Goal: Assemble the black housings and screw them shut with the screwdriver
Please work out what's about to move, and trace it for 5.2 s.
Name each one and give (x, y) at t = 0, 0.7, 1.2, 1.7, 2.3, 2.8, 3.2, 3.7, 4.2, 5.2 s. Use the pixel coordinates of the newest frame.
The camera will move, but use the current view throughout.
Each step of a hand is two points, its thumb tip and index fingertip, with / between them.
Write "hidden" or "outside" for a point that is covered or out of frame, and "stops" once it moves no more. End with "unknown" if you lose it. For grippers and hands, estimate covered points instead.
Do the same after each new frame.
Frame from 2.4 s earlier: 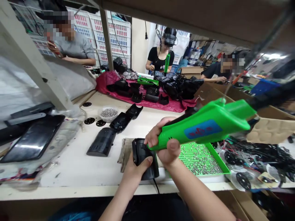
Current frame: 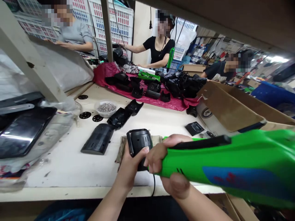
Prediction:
green electric screwdriver: (230, 163) (223, 151) (255, 159) (224, 143) (221, 156) (256, 147) (181, 103) stops
black cylindrical housing with cord: (140, 148) (138, 146) (136, 150) (136, 150) (137, 148) (132, 146) (135, 145) (138, 151) (138, 151) (144, 145)
black U-shaped metal bracket: (130, 138) (128, 137) (123, 136) (125, 135) (125, 135) (121, 132) (122, 132) (126, 143) (127, 144) (142, 131)
left hand: (147, 144)/(138, 136) (144, 142)/(137, 136) (139, 146)/(130, 137) (140, 145)/(131, 137) (143, 145)/(135, 137) (134, 139)/(127, 133) (119, 139)/(129, 134) (119, 137)/(135, 140) (119, 138)/(132, 141) unknown
right hand: (179, 175)/(169, 141) (190, 176)/(172, 144) (237, 179)/(207, 132) (203, 160)/(187, 134) (205, 160)/(189, 140) (225, 148)/(206, 125) (164, 154)/(171, 131) (133, 168)/(145, 135) (135, 165)/(147, 136) (147, 153)/(145, 134)

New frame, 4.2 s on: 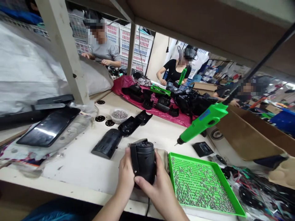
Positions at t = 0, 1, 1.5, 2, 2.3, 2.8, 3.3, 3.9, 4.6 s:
green electric screwdriver: (203, 123) (203, 123) (184, 115) (237, 144) (271, 186) (271, 185) (272, 184) (274, 182) (230, 153)
black cylindrical housing with cord: (143, 162) (151, 156) (137, 157) (142, 156) (143, 158) (143, 157) (143, 157) (143, 157) (149, 155)
black U-shaped metal bracket: (134, 152) (151, 142) (136, 142) (144, 145) (147, 148) (147, 147) (147, 147) (147, 148) (151, 143)
right hand: (139, 176)/(153, 148) (154, 165)/(152, 145) (193, 112)/(186, 108) (280, 155)/(209, 125) unknown

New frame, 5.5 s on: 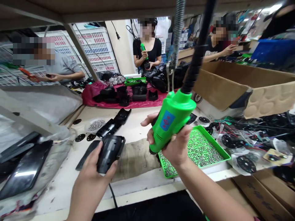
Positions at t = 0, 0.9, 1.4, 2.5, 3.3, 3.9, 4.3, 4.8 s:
green electric screwdriver: (170, 122) (162, 136) (163, 138) (155, 124) (133, 115) stops
black cylindrical housing with cord: (110, 154) (126, 157) (127, 157) (122, 149) (116, 154) (109, 158) (96, 160) (111, 166)
black U-shaped metal bracket: (119, 146) (136, 147) (136, 147) (131, 142) (129, 144) (124, 138) (131, 125) (128, 132)
left hand: (115, 157)/(101, 142) (126, 158)/(121, 147) (127, 157)/(122, 147) (128, 153)/(116, 139) (122, 159)/(108, 144) (115, 163)/(98, 150) (87, 165)/(87, 156) (89, 162)/(106, 152)
right hand: (192, 126)/(151, 118) (201, 143)/(147, 124) (202, 144)/(145, 125) (171, 127)/(141, 118) (130, 155)/(131, 157) (122, 148)/(121, 138) (126, 138)/(133, 124) (101, 179)/(113, 146)

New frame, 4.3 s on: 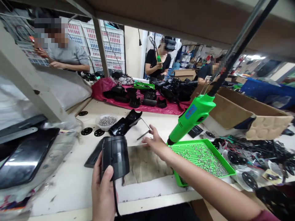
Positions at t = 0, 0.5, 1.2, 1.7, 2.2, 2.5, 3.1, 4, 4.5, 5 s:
green electric screwdriver: (191, 118) (191, 118) (191, 118) (191, 118) (191, 118) (191, 118) (191, 118) (191, 118) (174, 110) (166, 119)
black cylindrical housing with cord: (115, 158) (133, 165) (142, 165) (138, 168) (138, 169) (140, 168) (141, 168) (141, 167) (137, 182) (136, 182)
black U-shaped metal bracket: (146, 128) (142, 133) stops
left hand: (110, 161)/(103, 151) (110, 159)/(122, 151) (124, 153)/(139, 147) (120, 156)/(135, 149) (119, 158)/(133, 151) (121, 156)/(134, 153) (122, 156)/(136, 158) (136, 157)/(134, 147) (124, 169)/(139, 158) unknown
right hand: (143, 139)/(148, 126) (133, 178)/(134, 146) (138, 180)/(146, 145) (133, 183)/(142, 147) (134, 180)/(141, 148) (136, 176)/(143, 149) (136, 177)/(146, 150) (146, 165)/(148, 145) (188, 113)/(169, 111) (192, 118)/(166, 118)

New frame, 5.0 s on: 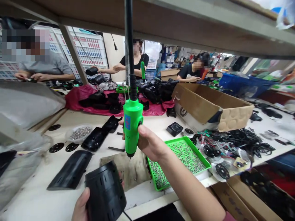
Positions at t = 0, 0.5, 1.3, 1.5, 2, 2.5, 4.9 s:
green electric screwdriver: (132, 126) (157, 129) (185, 134) (188, 136) (184, 152) (150, 153) (153, 152)
black cylindrical housing with cord: (102, 201) (103, 201) (100, 200) (96, 196) (93, 195) (88, 192) (93, 185)
right hand: (137, 127)/(123, 126) (140, 140)/(136, 129) (163, 149)/(146, 136) (171, 158)/(147, 144) (156, 180)/(134, 155) (122, 182)/(116, 160) (137, 173)/(128, 157)

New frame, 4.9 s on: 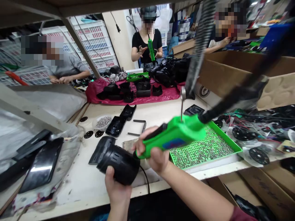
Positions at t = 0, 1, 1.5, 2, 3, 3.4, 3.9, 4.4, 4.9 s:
green electric screwdriver: (171, 136) (150, 91) (150, 91) (150, 91) (158, 99) (160, 113) hidden (155, 133) (156, 132)
black cylindrical housing with cord: (119, 164) (129, 166) (131, 162) (128, 163) (134, 164) (129, 174) (128, 177) stops
right hand: (155, 158)/(145, 142) (125, 185)/(131, 146) (130, 174)/(135, 145) (128, 178)/(132, 143) (149, 111)/(160, 99) (157, 126)/(153, 118) (175, 144)/(135, 119) (135, 163)/(117, 154) (138, 164)/(119, 136)

